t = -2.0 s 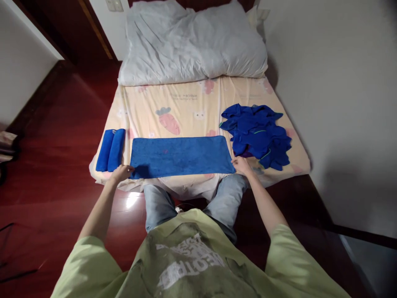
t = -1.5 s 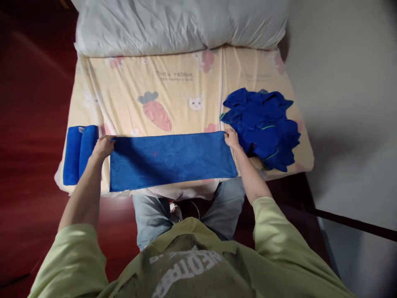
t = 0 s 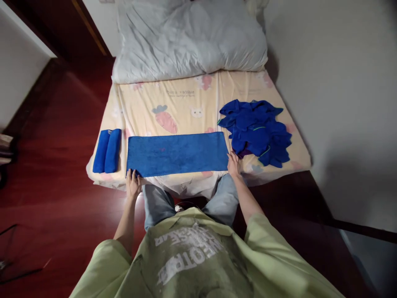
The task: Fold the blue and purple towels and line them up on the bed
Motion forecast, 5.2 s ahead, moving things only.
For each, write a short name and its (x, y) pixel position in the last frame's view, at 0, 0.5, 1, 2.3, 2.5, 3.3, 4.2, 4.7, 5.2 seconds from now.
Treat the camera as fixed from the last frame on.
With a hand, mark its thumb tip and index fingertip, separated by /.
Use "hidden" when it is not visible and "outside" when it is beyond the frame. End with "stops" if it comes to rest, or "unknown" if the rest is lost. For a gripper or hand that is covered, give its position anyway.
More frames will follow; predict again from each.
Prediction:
left hand: (140, 176)/(136, 169) (155, 195)/(155, 187) (164, 202)/(170, 198) (167, 171)/(171, 170) (172, 149)/(174, 149) (180, 140)/(178, 141) (180, 135)/(178, 140) (180, 130)/(178, 135) unknown
right hand: (230, 160)/(225, 154) (226, 173)/(227, 168) (187, 180)/(190, 181) (180, 171)/(180, 172) (179, 172)/(180, 174) (179, 173)/(179, 173) (179, 172)/(179, 174) (184, 170)/(183, 174) (208, 158)/(205, 161)

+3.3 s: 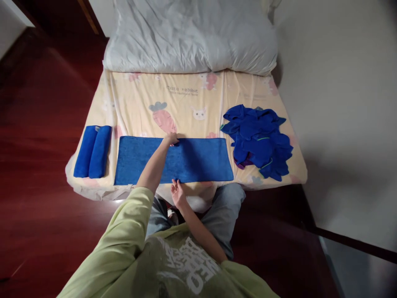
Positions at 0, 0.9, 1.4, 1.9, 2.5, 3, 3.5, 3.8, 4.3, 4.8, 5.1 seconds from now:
blue towel: (176, 160) (177, 159) (178, 159) (181, 164) (193, 129) (183, 124) (191, 147) (189, 149) (191, 114) (183, 157) (184, 159)
left hand: (179, 143)/(176, 144) (179, 138)/(177, 143) (180, 133)/(178, 139) unknown
right hand: (176, 181)/(176, 181) (177, 179)/(176, 182) (183, 180)/(181, 183) (214, 173)/(209, 174) (265, 119)/(262, 134) (273, 86)/(264, 108) (274, 115)/(267, 123) (243, 114)/(246, 119) (246, 117)/(242, 122) (204, 180)/(204, 181) (207, 180)/(207, 182)

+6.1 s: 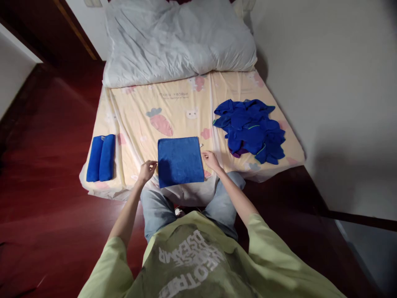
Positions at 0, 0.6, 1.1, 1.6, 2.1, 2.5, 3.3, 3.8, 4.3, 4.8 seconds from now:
blue towel: (180, 161) (180, 161) (180, 161) (180, 161) (178, 148) (178, 145) (178, 147) (177, 147) (178, 148) (178, 155)
left hand: (158, 164)/(159, 164) (161, 141)/(164, 142) (160, 138)/(162, 140) (162, 141)/(161, 140) (160, 127)/(158, 128) (164, 128)/(162, 125) (162, 177)/(162, 169) (160, 173)/(166, 167) (159, 174)/(165, 167) (159, 181)/(165, 176)
right hand: (203, 156)/(199, 154) (196, 140)/(193, 139) (196, 137)/(195, 138) (195, 138)/(195, 138) (191, 124)/(192, 125) (187, 126)/(186, 122) (198, 171)/(193, 164) (201, 169)/(194, 164) (200, 168)/(194, 164) (202, 175)/(195, 173)

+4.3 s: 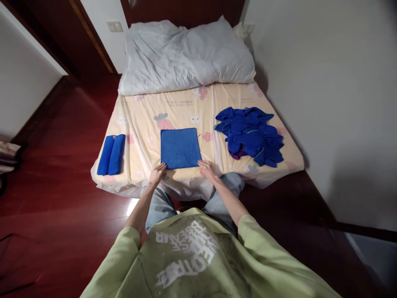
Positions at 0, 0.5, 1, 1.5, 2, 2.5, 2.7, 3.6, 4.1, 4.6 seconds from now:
left hand: (162, 171)/(168, 166) (161, 177)/(168, 174) (162, 173)/(166, 170) (162, 166)/(162, 166) (162, 164)/(162, 165) (162, 164)/(163, 164) (162, 163)/(163, 164) (163, 163)/(163, 165) (163, 163)/(161, 164) (163, 166)/(167, 165)
right hand: (201, 168)/(195, 164) (203, 174)/(196, 172) (203, 172)/(198, 169) (202, 163)/(201, 163) (201, 159)/(200, 162) (202, 160)/(200, 162) (202, 160)/(200, 161) (201, 160)/(200, 161) (201, 160)/(202, 161) (201, 162)/(198, 161)

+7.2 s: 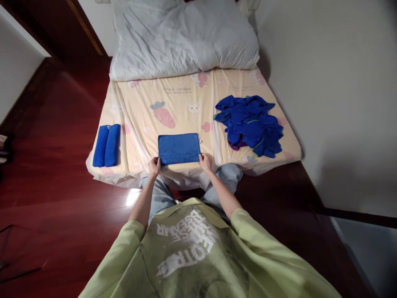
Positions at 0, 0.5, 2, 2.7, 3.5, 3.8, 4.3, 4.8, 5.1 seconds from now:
left hand: (160, 158)/(160, 159) (161, 158)/(160, 158) (162, 165)/(167, 157) (158, 169)/(164, 163) (160, 161)/(160, 161) stops
right hand: (200, 154)/(199, 157) (200, 154)/(199, 157) (200, 162)/(196, 155) (203, 166)/(198, 162) (200, 157)/(200, 160) stops

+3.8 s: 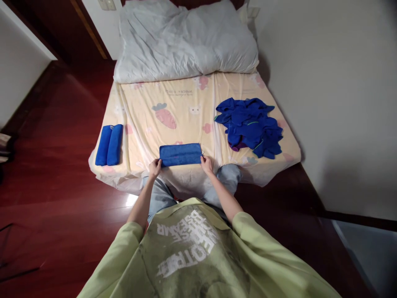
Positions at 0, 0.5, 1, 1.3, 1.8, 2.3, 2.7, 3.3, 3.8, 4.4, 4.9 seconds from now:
left hand: (161, 159)/(161, 161) (161, 160)/(161, 161) (161, 159)/(161, 160) (161, 160)/(160, 159) (164, 167)/(167, 160) (160, 164)/(164, 157) (161, 154)/(161, 152) (161, 150)/(160, 151) (160, 150)/(159, 150) (160, 150)/(159, 151) (167, 157)/(167, 150)
right hand: (201, 157)/(201, 160) (201, 157)/(201, 159) (201, 157)/(201, 159) (202, 157)/(201, 156) (202, 163)/(197, 157) (203, 160)/(196, 156) (200, 151)/(200, 150) (198, 146)/(199, 149) (198, 146)/(198, 148) (198, 147)/(199, 148) (195, 153)/(192, 148)

